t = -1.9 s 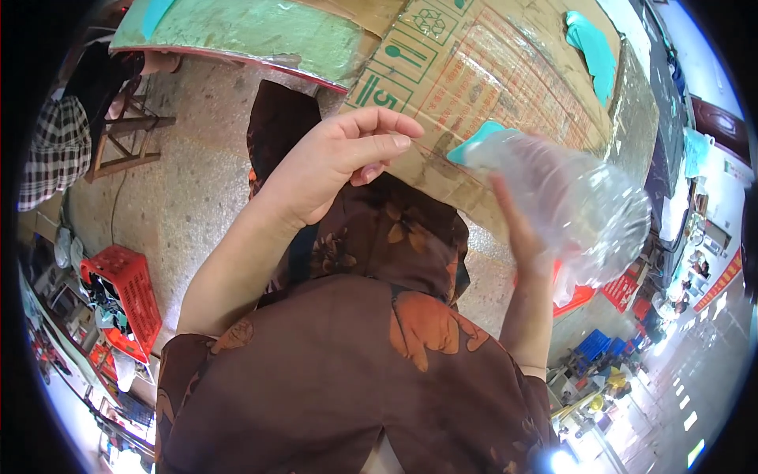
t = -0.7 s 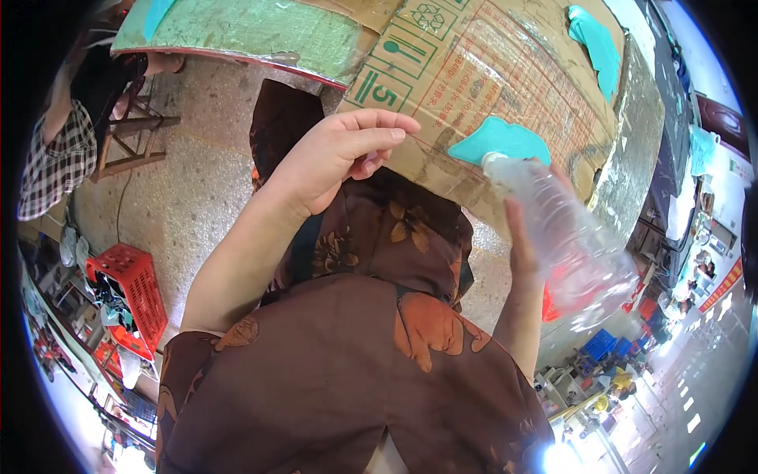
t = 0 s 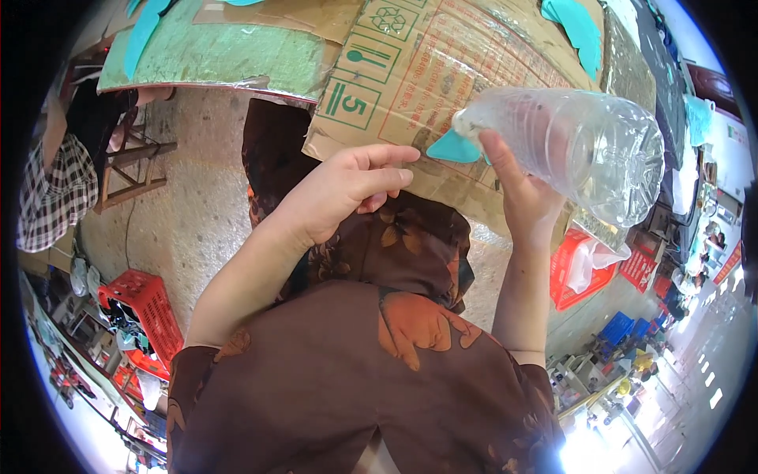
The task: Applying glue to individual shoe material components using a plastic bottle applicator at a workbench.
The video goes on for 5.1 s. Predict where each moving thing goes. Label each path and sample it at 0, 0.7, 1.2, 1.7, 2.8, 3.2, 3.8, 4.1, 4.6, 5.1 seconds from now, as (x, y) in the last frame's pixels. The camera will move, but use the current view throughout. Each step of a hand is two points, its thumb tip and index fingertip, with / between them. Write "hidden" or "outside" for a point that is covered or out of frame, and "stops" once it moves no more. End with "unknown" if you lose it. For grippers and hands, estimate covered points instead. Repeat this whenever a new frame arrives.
clear plastic glue bottle: (568, 145) (573, 203) (587, 205) (587, 176) (592, 130) (634, 181) (635, 243) (631, 225) (617, 223) (588, 205)
teal wing-shaped shoe piece: (459, 145) (459, 145) (459, 145) (459, 145) (475, 137) (486, 139) outside outside hidden hidden
left hand: (407, 175)/(418, 160) (402, 168)/(409, 154) (411, 173)/(417, 157) (416, 152)/(422, 152) (442, 142)/(437, 152) (447, 144)/(442, 154) unknown
right hand: (486, 141)/(522, 110) (510, 183)/(518, 137) (521, 177)/(556, 151) (522, 168)/(555, 141) (527, 126)/(557, 109) (585, 161)/(611, 150) (628, 233)/(629, 216) (621, 212)/(622, 197) (607, 215)/(612, 200) (572, 193)/(582, 177)

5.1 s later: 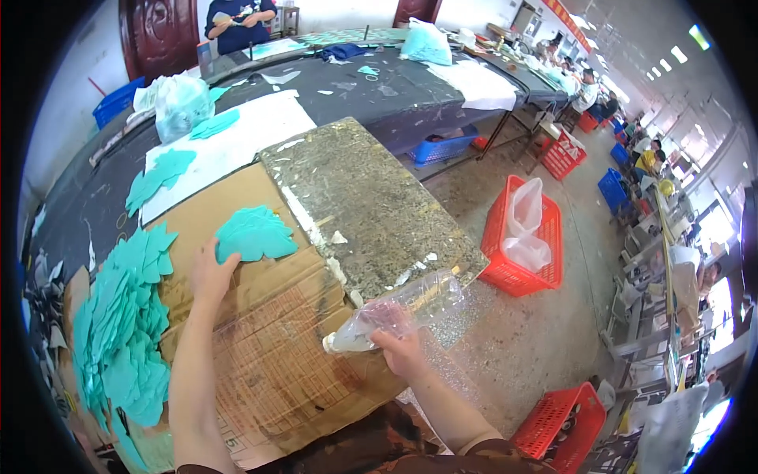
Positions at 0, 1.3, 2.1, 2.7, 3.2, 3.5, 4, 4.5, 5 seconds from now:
clear plastic glue bottle: (397, 314) (332, 354) (350, 370) (328, 350) (352, 347) (368, 361) (372, 361) (365, 390) (327, 379)
teal wing-shaped shoe piece: (255, 235) (284, 399) (286, 392) stops
left hand: (236, 257)/(214, 238) (284, 430)/(272, 419) (281, 423)/(276, 413) (279, 426)/(274, 414) (276, 426)/(273, 416) (279, 428)/(273, 415) (277, 430)/(271, 417) (277, 430)/(271, 416) (273, 438)/(265, 425)
right hand: (370, 336)/(372, 305) (309, 385)/(304, 345) (321, 398)/(308, 357) (305, 383)/(299, 350) (323, 376)/(320, 341) (335, 385)/(334, 346) (334, 380)/(339, 345) (325, 401)/(322, 361) (299, 399)/(292, 368)

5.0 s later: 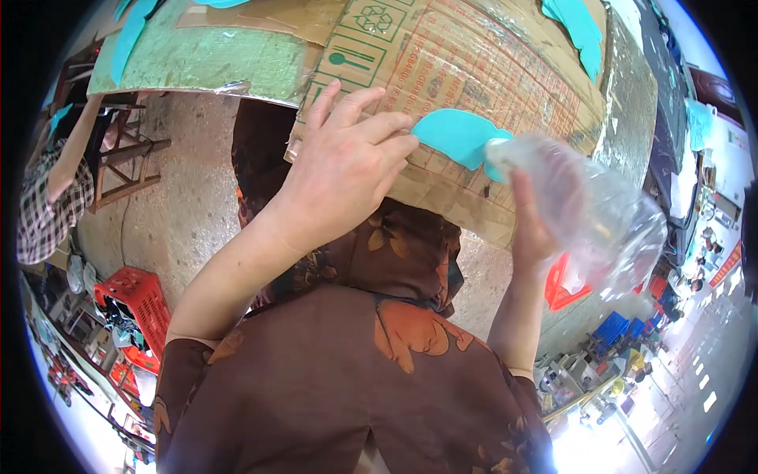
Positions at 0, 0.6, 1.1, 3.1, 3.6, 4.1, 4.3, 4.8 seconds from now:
clear plastic glue bottle: (586, 207) (583, 171) (577, 155) (543, 171) (579, 151) (582, 160) (566, 127) (594, 122)
left hand: (397, 162)/(412, 141) (388, 162)/(401, 141) (369, 154)/(379, 130) (368, 154)/(374, 134) (371, 176)/(380, 156) (397, 177)/(402, 142) (406, 178)/(403, 139) (392, 179)/(398, 142)
right hand: (510, 171)/(547, 146) (505, 151)/(538, 122) (488, 152)/(520, 111) (452, 154)/(496, 115) (500, 138)/(535, 114) (492, 148)/(531, 119) (466, 131)/(508, 94) (517, 117)/(545, 105)

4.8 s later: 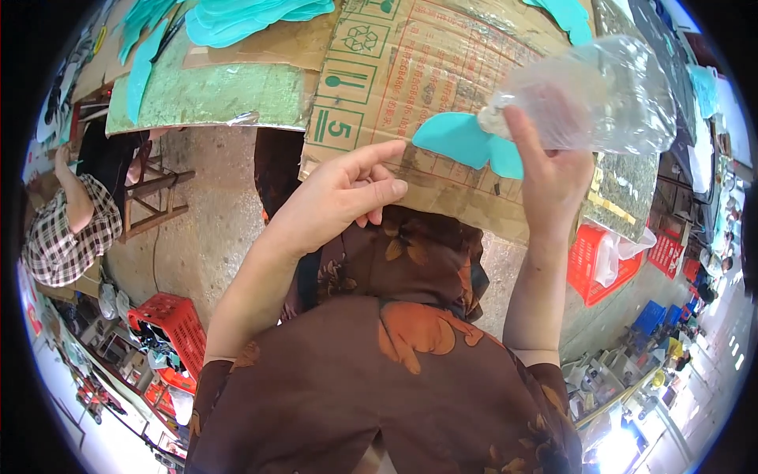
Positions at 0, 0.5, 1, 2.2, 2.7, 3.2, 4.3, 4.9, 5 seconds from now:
clear plastic glue bottle: (586, 101) (595, 174) (587, 150) (559, 169) (599, 128) (610, 163) (605, 167) (645, 221) (630, 206)
teal wing-shaped shoe piece: (471, 141) (471, 141) (471, 141) (471, 141) (471, 141) (471, 141) (475, 142) (485, 128) (475, 129)
left hand: (398, 187)/(403, 151) (389, 177)/(394, 147) (394, 169)/(399, 141) (395, 166)/(399, 141) (401, 170)/(399, 140) (412, 178)/(403, 140) (418, 124)/(415, 134) (408, 148)/(430, 133) (393, 155)/(421, 138)
right hand: (508, 110)/(536, 93) (504, 169)/(536, 136) (513, 144)/(546, 122) (492, 157)/(521, 123) (524, 135)/(553, 113) (547, 157)/(570, 137) (540, 157)/(573, 133) (620, 205)/(640, 185) (598, 183)/(620, 157)

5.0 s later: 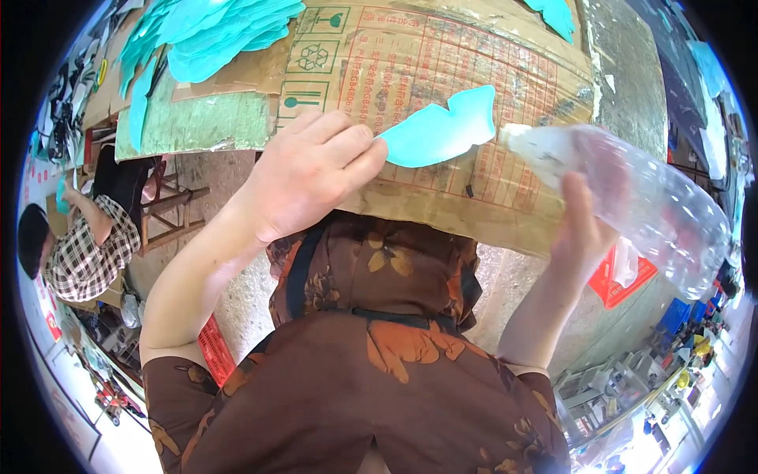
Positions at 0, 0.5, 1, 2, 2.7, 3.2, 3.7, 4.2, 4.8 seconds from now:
clear plastic glue bottle: (625, 198) (573, 103) (582, 117) (576, 115) (551, 139) (522, 95) (482, 159) (564, 158) (491, 177)
left hand: (353, 166)/(377, 146) (369, 176)/(387, 157) (371, 183)/(385, 164) (370, 188)/(384, 168) (368, 188)/(378, 167) (326, 182)/(331, 164) (323, 171)/(325, 157) (328, 178)/(330, 160) (349, 180)/(355, 162)
right hand: (583, 174)/(610, 142) (491, 112)/(521, 80) (497, 151)/(521, 105) (494, 137)/(513, 93) (451, 148)/(479, 102) (435, 117)/(464, 75) (400, 160)/(419, 115) (478, 158)/(519, 119) (452, 144)/(489, 105)

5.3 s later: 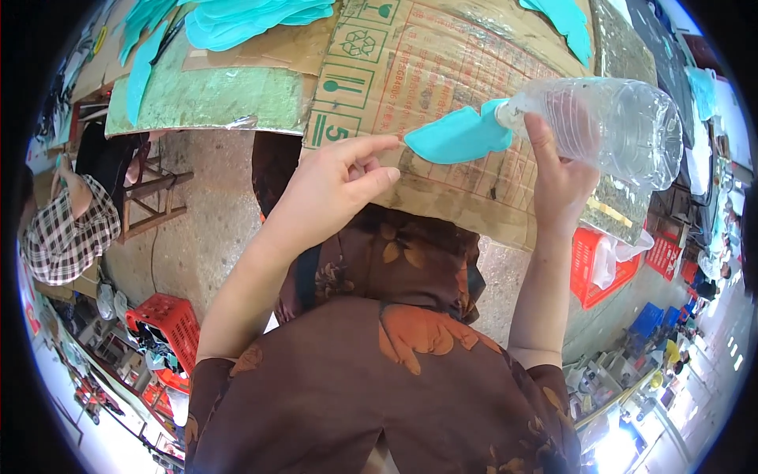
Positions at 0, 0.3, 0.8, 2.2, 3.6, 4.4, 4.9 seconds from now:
clear plastic glue bottle: (598, 126) (601, 103) (603, 141) (580, 175) (585, 180) (617, 192) (608, 189)
teal wing-shaped shoe piece: (462, 134) (462, 134) (462, 134) (462, 134) (467, 131) outside hidden
left hand: (392, 177)/(394, 149) (398, 174)/(397, 142) (410, 182)/(394, 144) (404, 173)/(401, 144) (424, 149)/(411, 139) outside unknown
right hand: (524, 118)/(553, 95) (523, 105)/(551, 86) (533, 135)/(561, 110) (502, 166)/(531, 118) (592, 191)/(575, 155) (612, 188)/(605, 161) (599, 187)/(598, 162)

